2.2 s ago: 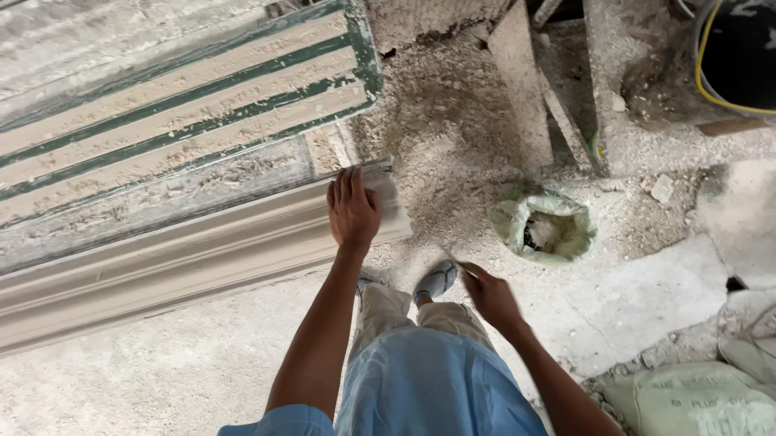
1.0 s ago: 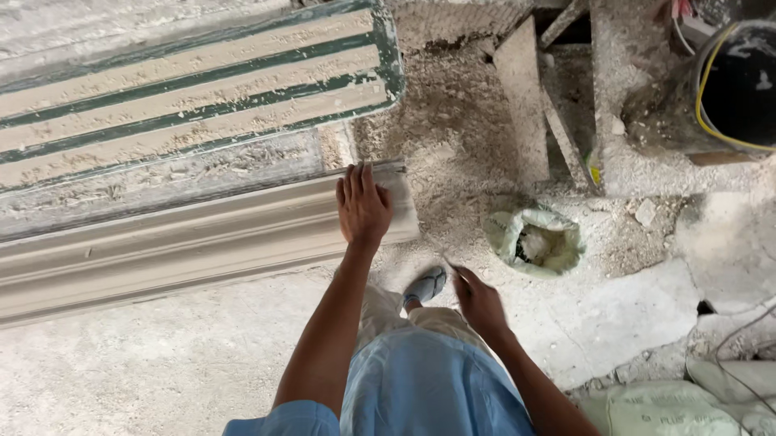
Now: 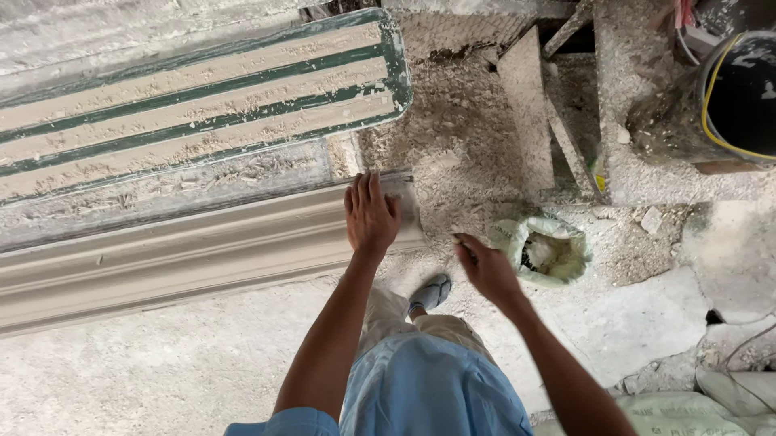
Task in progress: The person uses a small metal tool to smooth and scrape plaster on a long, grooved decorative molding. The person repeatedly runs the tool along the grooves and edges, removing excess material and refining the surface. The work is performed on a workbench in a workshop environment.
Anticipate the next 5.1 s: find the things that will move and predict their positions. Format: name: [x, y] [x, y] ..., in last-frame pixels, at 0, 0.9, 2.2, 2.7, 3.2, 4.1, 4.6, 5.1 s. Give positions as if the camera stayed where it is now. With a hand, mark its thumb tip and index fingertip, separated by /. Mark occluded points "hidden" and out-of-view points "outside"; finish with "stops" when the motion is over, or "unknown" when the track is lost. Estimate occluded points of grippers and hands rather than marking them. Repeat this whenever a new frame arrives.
small metal scraper with dark handle: [453, 236] [484, 221] [485, 236] [484, 241] [467, 264] [474, 276] [441, 256] [439, 244]
left hand: [390, 192]/[374, 168] [390, 198]/[376, 176] [389, 198]/[378, 176] [391, 197]/[380, 174] [392, 218]/[387, 197] [344, 202]/[328, 181] stops
right hand: [459, 254]/[460, 240] [466, 241]/[464, 229] [458, 266]/[451, 272] [484, 260]/[470, 258] [477, 290]/[476, 265] [466, 280]/[464, 267] [461, 275]/[458, 260] [448, 260]/[449, 245]

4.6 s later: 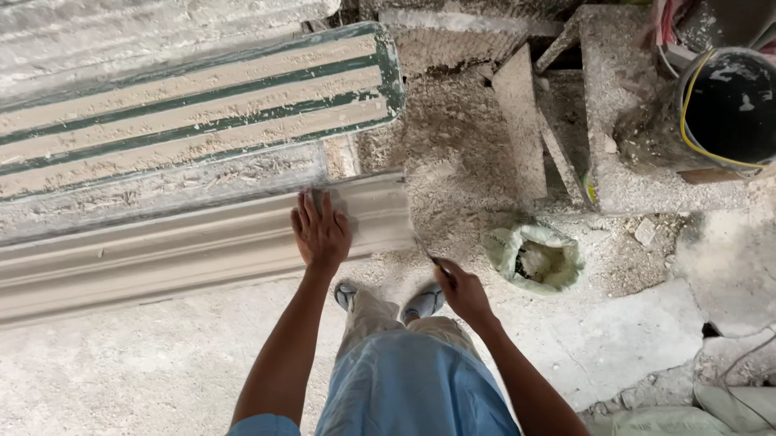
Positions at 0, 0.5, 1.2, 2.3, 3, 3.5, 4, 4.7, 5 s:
small metal scraper with dark handle: [433, 259] [431, 246] [452, 262] [447, 269] [455, 264] [448, 275] [438, 243] [434, 203] [447, 211]
left hand: [337, 206]/[324, 185] [338, 207]/[325, 186] [340, 209]/[329, 188] [340, 208]/[327, 187] [340, 209]/[329, 187] [342, 207]/[329, 186] [341, 209]/[327, 187] [346, 205]/[331, 182] [352, 200]/[337, 176]
right hand: [452, 277]/[450, 263] [440, 262]/[441, 247] [468, 279]/[464, 267] [457, 281]/[457, 265] [461, 278]/[461, 266] [450, 279]/[448, 265] [446, 257]/[447, 242] [437, 213]/[435, 204] [443, 216]/[447, 210]

